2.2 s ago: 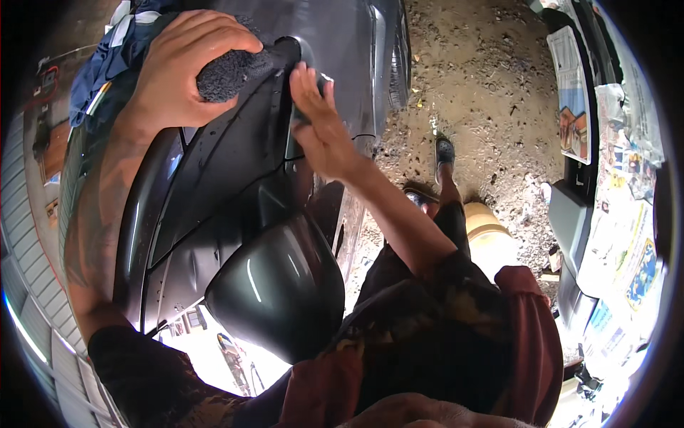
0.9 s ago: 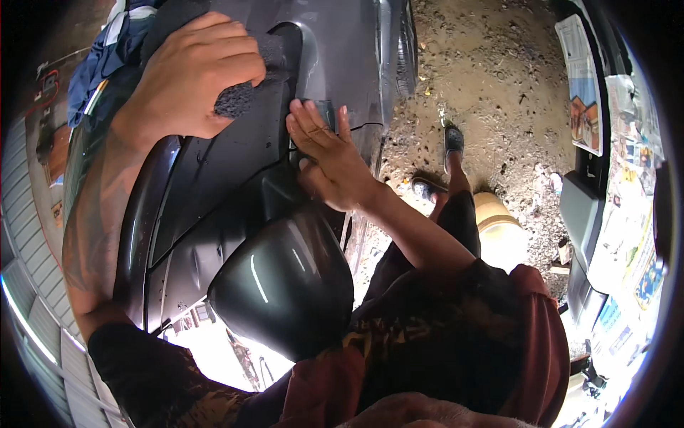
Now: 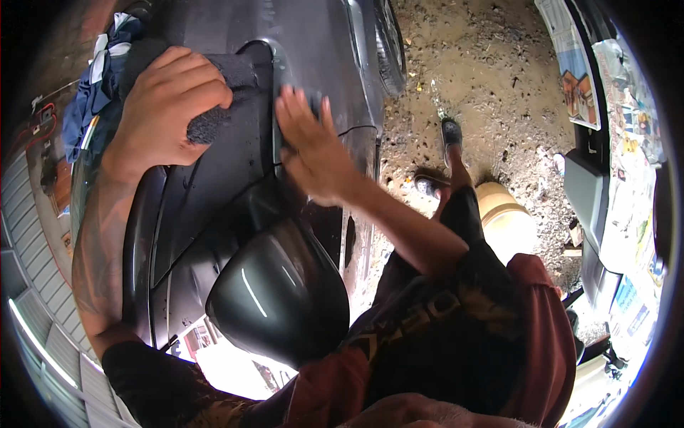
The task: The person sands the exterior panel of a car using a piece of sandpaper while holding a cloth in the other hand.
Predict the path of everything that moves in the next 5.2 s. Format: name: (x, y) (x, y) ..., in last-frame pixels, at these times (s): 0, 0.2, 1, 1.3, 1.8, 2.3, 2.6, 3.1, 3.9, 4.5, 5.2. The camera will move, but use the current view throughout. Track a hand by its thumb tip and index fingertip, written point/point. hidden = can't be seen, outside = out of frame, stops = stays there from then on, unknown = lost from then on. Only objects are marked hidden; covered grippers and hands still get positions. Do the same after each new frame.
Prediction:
dark grey cloth: (205, 126) (212, 122) (197, 143) (200, 134) (197, 128) (199, 129) (200, 123) (194, 130) (184, 139) (170, 132) (146, 59)
grey and yellow sandpaper: (312, 104) (318, 97) hidden hidden (321, 71) (313, 113) (324, 87) (314, 152) (329, 145) (338, 100) (338, 92)
left hand: (198, 131)/(211, 105) (201, 127)/(214, 100) (200, 141)/(216, 107) (196, 139)/(214, 104) (197, 134)/(214, 101) (198, 129)/(211, 101) (198, 128)/(211, 102) (196, 125)/(211, 98) (188, 134)/(204, 106) (185, 120)/(204, 95) (227, 132)/(247, 73)
right hand: (290, 167)/(280, 116) (290, 153)/(283, 101) (299, 149)/(297, 105) (310, 155)/(301, 110) (301, 130)/(297, 82) (293, 158)/(289, 104) (295, 141)/(291, 86) (311, 158)/(316, 109) (304, 166)/(309, 115) (308, 138)/(321, 90) (346, 95)/(325, 65)

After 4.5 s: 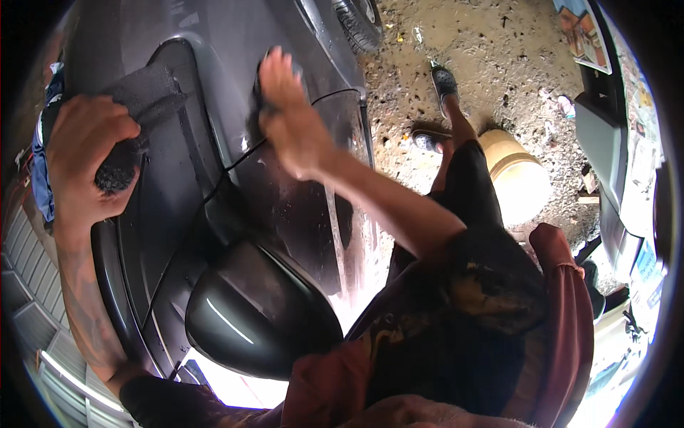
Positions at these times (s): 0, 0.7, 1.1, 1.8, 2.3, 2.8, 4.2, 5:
dark grey cloth: (115, 171) (69, 113) (69, 113) (69, 113) (69, 113) (69, 113) (88, 112) (163, 172)
grey and yellow sandpaper: (291, 75) (276, 69) (199, 86) (201, 83) (159, 112) (131, 104) (292, 70) (293, 129)
left hand: (121, 158)/(122, 130) (155, 161)/(152, 91) (149, 116)/(144, 65) (146, 108)/(145, 80) (136, 125)/(134, 111) (141, 113)/(130, 102) (155, 176)/(154, 154) (155, 171)/(149, 147)
right hand: (266, 127)/(269, 69) (283, 71)/(256, 41) (225, 89)/(208, 87) (211, 71)/(200, 67) (188, 95)/(139, 67) (163, 134)/(144, 131) (255, 117)/(266, 63) (276, 159)/(277, 106)

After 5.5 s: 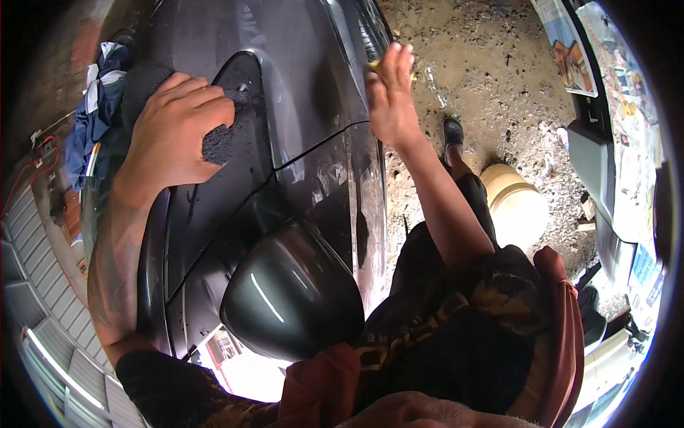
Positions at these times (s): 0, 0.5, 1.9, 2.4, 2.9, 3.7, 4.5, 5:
dark grey cloth: (217, 144) (228, 135) (225, 135) (216, 141) (224, 144) (223, 141) (157, 83) (224, 127)
grey and yellow sandpaper: (375, 66) (351, 105) (346, 109) (348, 99) (331, 121) (344, 96) (335, 122) (337, 55)
right hand: (373, 84)/(394, 54) (314, 140)/(326, 106) (315, 144)/(325, 108) (323, 112)/(337, 80) (304, 141)/(303, 99) (311, 131)/(319, 90) (305, 147)/(307, 103) (293, 100)/(300, 56)

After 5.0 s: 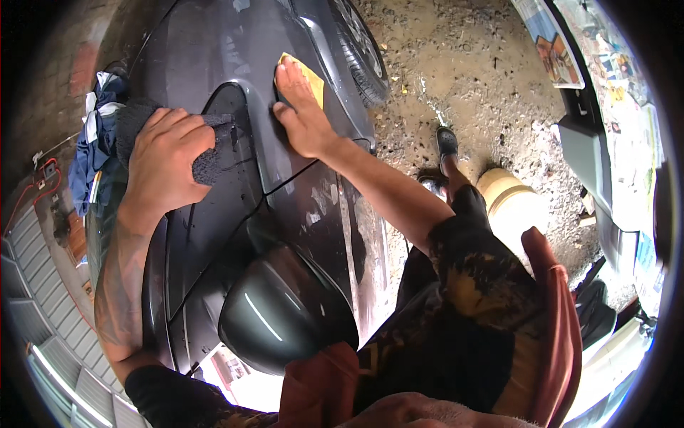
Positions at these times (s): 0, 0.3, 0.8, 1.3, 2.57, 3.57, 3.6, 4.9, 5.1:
dark grey cloth: (204, 167) (205, 165) (203, 175) (200, 181) (131, 144) (128, 79) (132, 66) (133, 70) (151, 39)
grey and yellow sandpaper: (308, 82) (317, 90) (316, 165) (323, 166) (273, 97) (251, 70) (259, 43) (259, 39) outside
left hand: (200, 179)/(195, 160) (204, 173)/(198, 154) (204, 176)/(196, 156) (205, 175)/(198, 156) (204, 187)/(200, 162) (154, 59)/(143, 57) (157, 44)/(145, 44) (143, 61)/(131, 54) (155, 45)/(143, 38)
right hand: (270, 132)/(273, 88) (291, 135)/(288, 91) (296, 193)/(291, 148) (312, 180)/(315, 142) (241, 114)/(237, 73) (228, 97)/(222, 60) (232, 65)/(229, 30) (230, 62)/(223, 26) (237, 16)/outside

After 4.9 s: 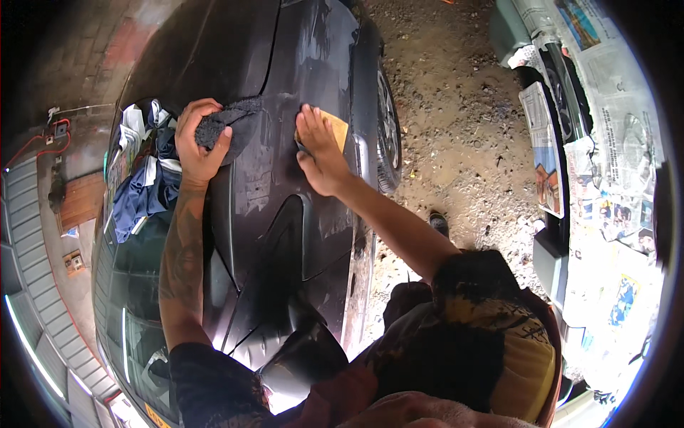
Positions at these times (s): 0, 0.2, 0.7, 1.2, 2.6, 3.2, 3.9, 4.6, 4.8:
dark grey cloth: (219, 126) (243, 102) (221, 124) (234, 109) (228, 113) (228, 111) (223, 121) (220, 124) (237, 107)
grey and yellow sandpaper: (332, 131) (364, 64) (329, 146) (355, 78) (338, 167) (338, 174) (331, 152) (329, 154) (357, 80)
left hand: (231, 123)/(219, 106) (246, 111)/(235, 95) (233, 120)/(221, 104) (240, 111)/(230, 95) (235, 110)/(225, 95) (235, 112)/(225, 97) (228, 116)/(220, 102) (227, 117)/(219, 102) (240, 106)/(231, 92)
right hand: (302, 142)/(304, 102) (317, 93)/(325, 56) (300, 153)/(303, 111) (317, 101)/(323, 63) (307, 203)/(307, 159) (306, 209)/(305, 163) (301, 160)/(304, 121) (299, 165)/(303, 126) (312, 101)/(320, 69)

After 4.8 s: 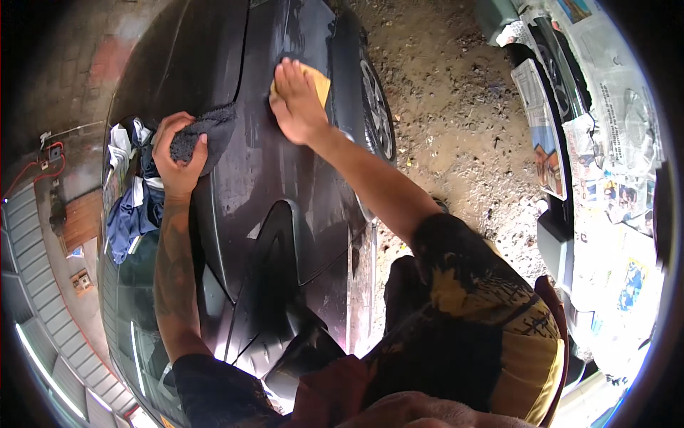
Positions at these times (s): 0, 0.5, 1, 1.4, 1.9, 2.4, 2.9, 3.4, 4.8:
dark grey cloth: (199, 136) (210, 133) (199, 89) (208, 78) (221, 25) (242, 8) (226, 20) (235, 13) (242, 10)
grey and yellow sandpaper: (315, 86) (307, 106) (298, 102) (303, 48) (290, 44) (321, 15) (305, 31) (316, 19) (316, 19)
left hand: (201, 134)/(191, 123) (224, 138)/(210, 128) (218, 78)/(207, 73) (220, 65)/(212, 62) (240, 15)/(230, 12) (249, 8)/(238, 5) (241, 13)/(231, 10) (245, 9)/(234, 6) (246, 9)/(236, 6)
right hand: (273, 115)/(278, 81) (266, 133)/(272, 98) (265, 106)/(274, 74) (269, 55)/(280, 31) (262, 45)/(270, 27) (278, 26)/(288, 8) (280, 31)/(283, 15) (293, 21)/(289, 9) (281, 25)/(289, 10)

